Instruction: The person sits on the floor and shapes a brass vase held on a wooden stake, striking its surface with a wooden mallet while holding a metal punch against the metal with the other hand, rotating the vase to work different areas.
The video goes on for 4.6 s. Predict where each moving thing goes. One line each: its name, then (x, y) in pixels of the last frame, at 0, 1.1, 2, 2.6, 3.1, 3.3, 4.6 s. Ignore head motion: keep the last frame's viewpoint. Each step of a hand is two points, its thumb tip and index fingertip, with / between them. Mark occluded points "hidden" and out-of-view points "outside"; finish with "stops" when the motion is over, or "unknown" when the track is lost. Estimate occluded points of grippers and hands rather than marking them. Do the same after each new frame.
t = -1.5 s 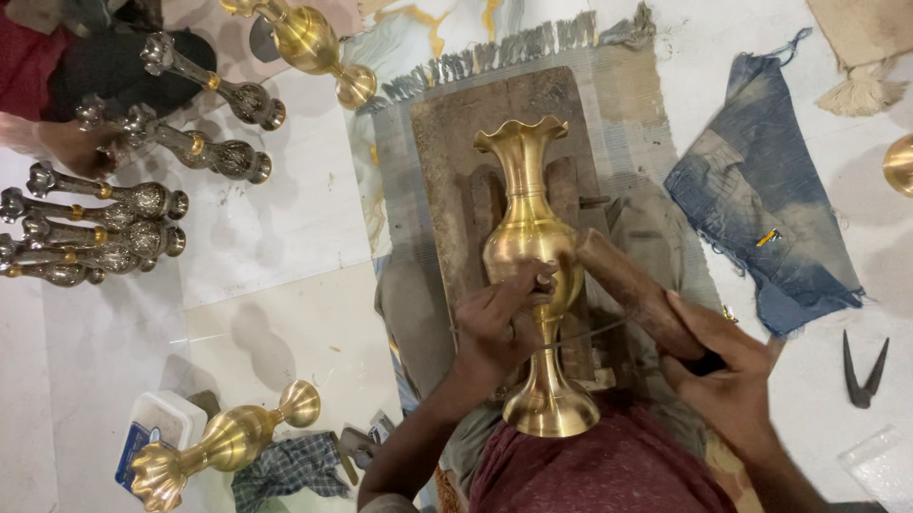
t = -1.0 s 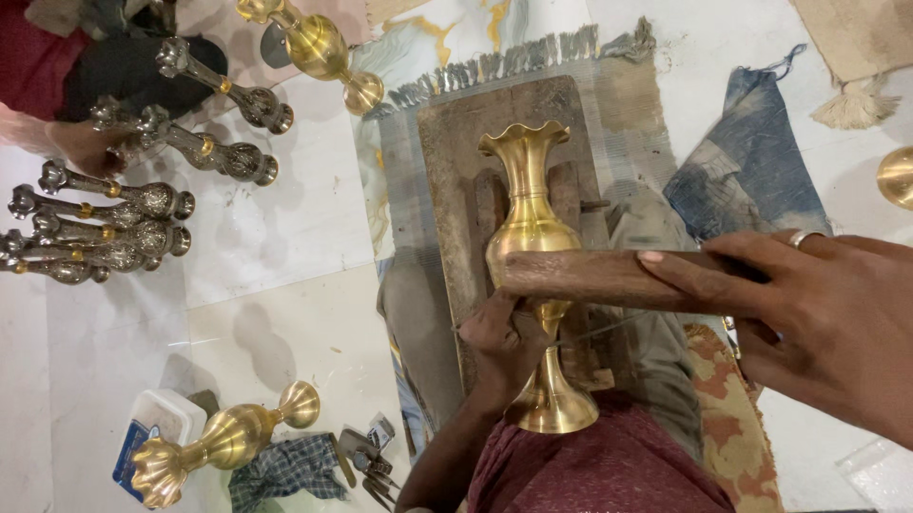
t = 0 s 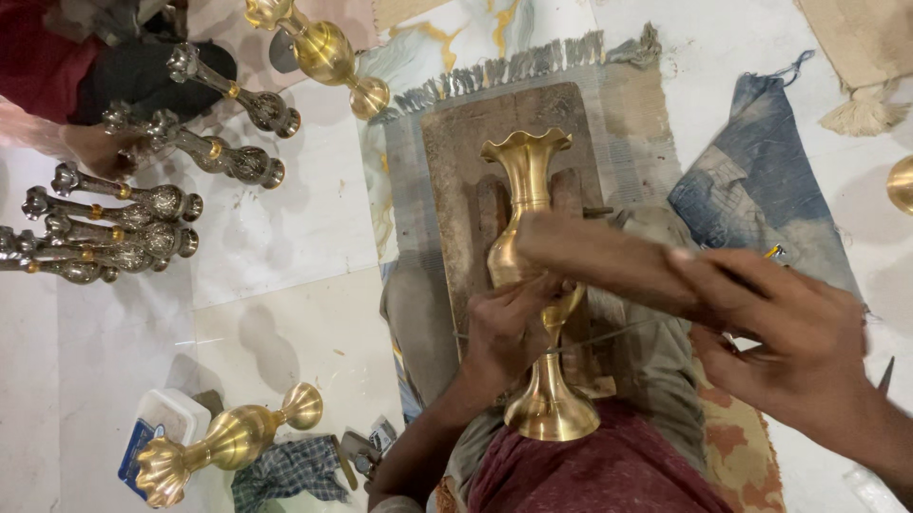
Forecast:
wooden mallet stick: (628, 268) (707, 369) (694, 362) (713, 360) (593, 449) (596, 445) (579, 243)
small metal punch: (556, 288) hidden hidden (400, 360) (453, 302) (495, 277) (527, 269)
left hand: (537, 301)/(563, 267) (431, 449)/(448, 453) (451, 435)/(462, 459) (422, 360)/(419, 371) (470, 292)/(472, 282) (517, 281)/(509, 267) (535, 274)/(532, 254)
right hand: (693, 337)/(655, 263) (682, 390)/(696, 368) (677, 388)/(706, 328) (681, 371)/(691, 340) (645, 439)/(627, 413) (644, 431)/(633, 409) (662, 313)/(625, 231)

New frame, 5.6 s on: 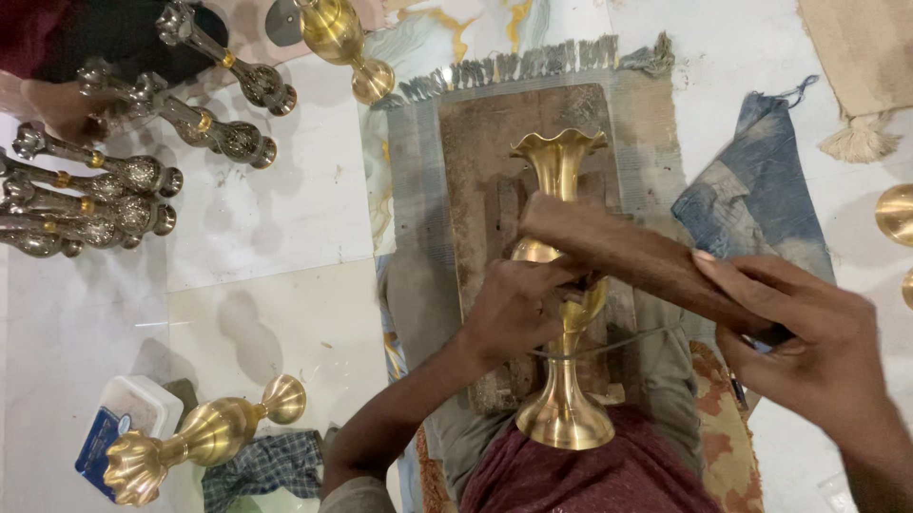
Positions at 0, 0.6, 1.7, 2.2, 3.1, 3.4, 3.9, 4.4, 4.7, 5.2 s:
wooden mallet stick: (649, 266) (671, 316) (724, 383) (685, 335) (642, 290) (683, 347) (662, 354) (673, 375) (755, 374) (681, 305)
small metal punch: (578, 282) (592, 297) (609, 309) (601, 295) (561, 290) (516, 252) (614, 290) (616, 310) (612, 303) (586, 289)
left hand: (576, 303)/(596, 262) (588, 318)/(620, 294) (579, 309)/(636, 299) (579, 310)/(622, 287) (564, 297)/(576, 280) (526, 265)/(522, 235) (568, 294)/(638, 277) (592, 316)/(649, 301) (560, 297)/(630, 293) (580, 305)/(603, 279)
right hand: (729, 335)/(707, 255) (711, 394)/(725, 327) (676, 410)/(708, 384) (699, 401)/(735, 349) (723, 371)/(700, 291) (660, 425)/(685, 354) (640, 410)/(659, 381) (660, 427)/(703, 388) (695, 405)/(735, 373) (736, 385)/(744, 310)

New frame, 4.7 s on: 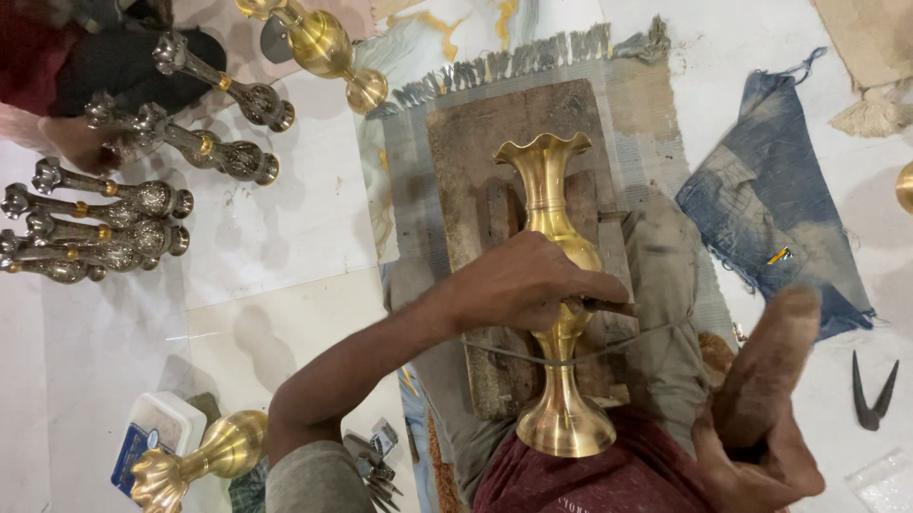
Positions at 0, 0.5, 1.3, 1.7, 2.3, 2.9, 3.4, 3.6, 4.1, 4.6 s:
wooden mallet stick: (763, 370) (682, 302) (585, 245) (628, 219) (670, 327) (664, 371) (720, 391) (762, 381) (710, 291) (732, 347)
small metal punch: (608, 305) (581, 291) (537, 285) (564, 279) (596, 306) (599, 331) (618, 321) (615, 316) (574, 290) (619, 316)
left hand: (555, 301)/(625, 294) (577, 307)/(598, 280) (536, 287)/(531, 267) (551, 307)/(558, 261) (603, 317)/(630, 297) (560, 304)/(619, 321) (589, 303)/(642, 313) (556, 301)/(624, 303) (538, 303)/(565, 269) (588, 310)/(626, 308)
right hand: (702, 404)/(743, 369) (742, 383)/(746, 305) (733, 295)/(658, 216) (710, 291)/(669, 180) (697, 386)/(729, 332) (659, 425)/(697, 386) (665, 419)/(697, 404) (696, 415)/(736, 387) (727, 382)/(769, 304) (703, 393)/(747, 350)

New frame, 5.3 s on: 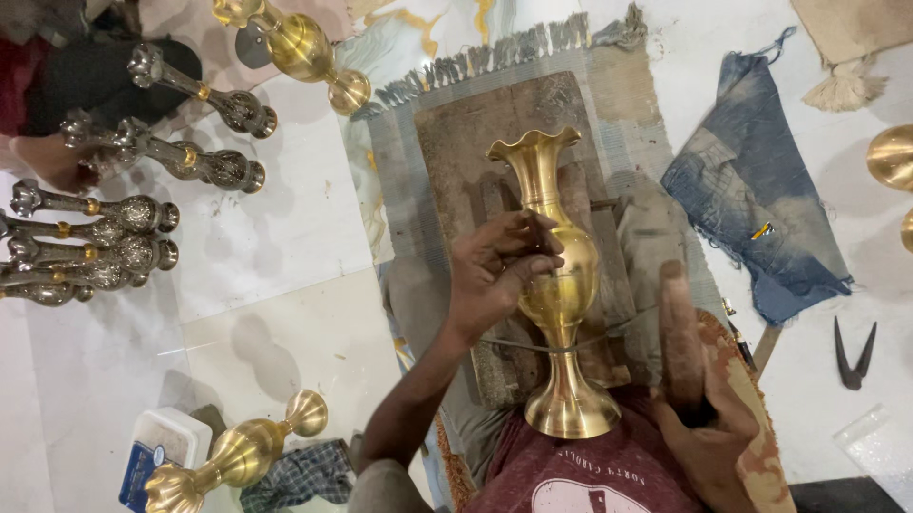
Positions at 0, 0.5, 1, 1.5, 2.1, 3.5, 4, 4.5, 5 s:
wooden mallet stick: (680, 342) (614, 241) (551, 234) (589, 227) (664, 259) (710, 291) (603, 228) (578, 204) (527, 210)
small metal punch: (539, 242) (525, 267) (534, 278) (561, 270) (575, 271) (585, 276) (556, 268) (530, 248) (530, 261)
left hand: (550, 253)/(554, 221) (532, 274)/(535, 257) (534, 276)/(537, 256) (562, 282)/(566, 257) (576, 308)/(579, 263) (580, 304)/(594, 263) (558, 281)/(555, 251) (540, 262)/(529, 236) (524, 266)/(534, 252)
right hand: (654, 393)/(682, 352) (672, 314)/(660, 239) (693, 250)/(583, 203) (700, 257)/(622, 200) (739, 337)/(719, 251) (744, 356)/(755, 287) (701, 271)/(638, 194) (640, 273)/(615, 193) (627, 242)/(552, 185)

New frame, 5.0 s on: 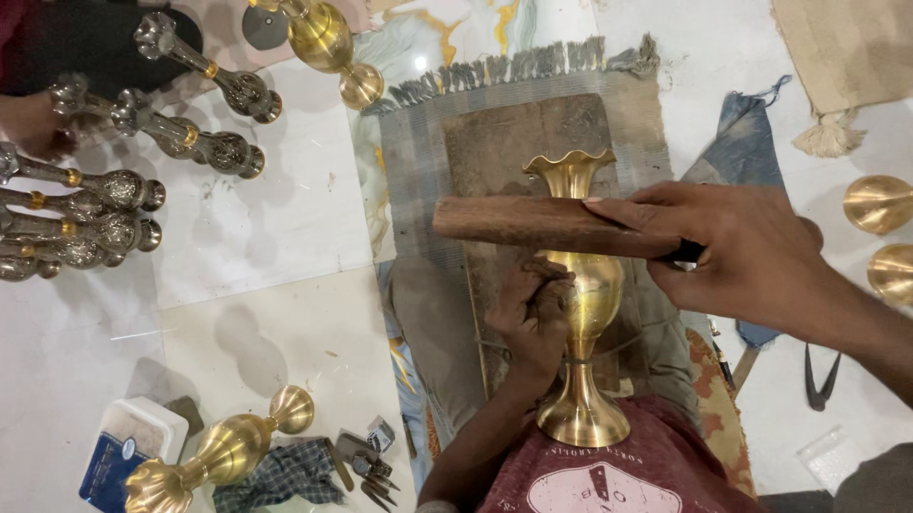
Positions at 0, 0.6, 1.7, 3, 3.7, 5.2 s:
wooden mallet stick: (559, 227) (580, 228) (655, 270) (704, 347) (709, 258) (576, 179)
small metal punch: (551, 275) (567, 268) (586, 284) (613, 294) (586, 267) (553, 247)
left hand: (543, 279)/(556, 266) (572, 285)/(579, 266) (576, 299)/(612, 266) (584, 291)/(641, 286) (568, 291)/(591, 247) (553, 253)/(559, 240)
right hand: (653, 266)/(588, 206) (697, 248)/(611, 204) (718, 330)/(710, 261) (715, 376)/(751, 356) (758, 325)/(747, 246) (672, 224)/(610, 147)

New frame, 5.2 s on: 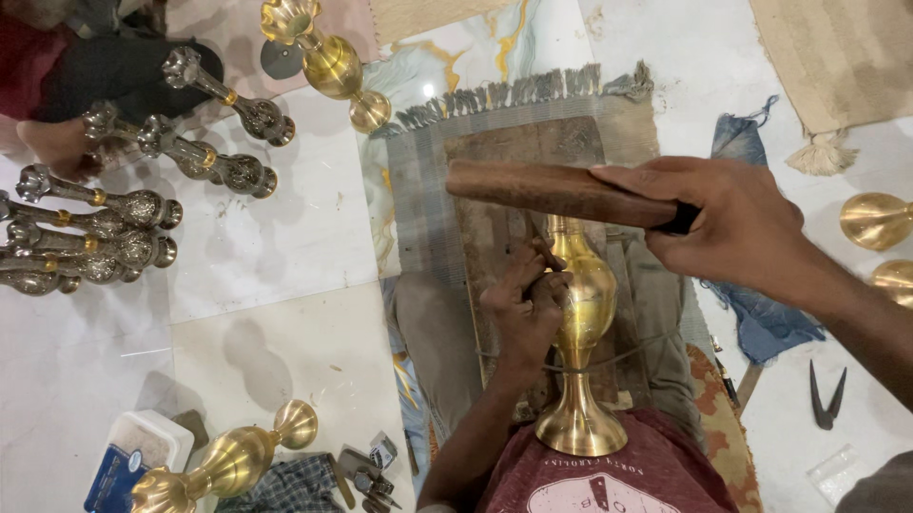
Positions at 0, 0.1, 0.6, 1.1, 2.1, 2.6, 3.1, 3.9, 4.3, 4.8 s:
wooden mallet stick: (568, 194) (571, 196) (633, 232) (692, 241) (757, 301) (678, 258) (657, 245) (615, 250) (599, 243) (591, 245)
small metal punch: (549, 259) (550, 260) (575, 266) (593, 277) (610, 279) (588, 262) (572, 265) (554, 288) (557, 280) (544, 291)
left hand: (550, 265)/(556, 253) (555, 265)/(557, 250) (558, 290)/(578, 248) (578, 304)/(600, 262) (586, 291)/(621, 263) (561, 277)/(601, 246) (555, 274)/(572, 246) (552, 278)/(567, 274) (550, 286)/(561, 274) (545, 299)/(534, 271)
right hand: (660, 236)/(599, 164) (667, 229)/(593, 175) (710, 273)/(664, 201) (733, 313)/(727, 225) (734, 354)/(766, 301) (727, 320)/(711, 246) (770, 307)/(710, 238) (734, 283)/(653, 235) (694, 263)/(621, 220) (669, 286)/(614, 216)

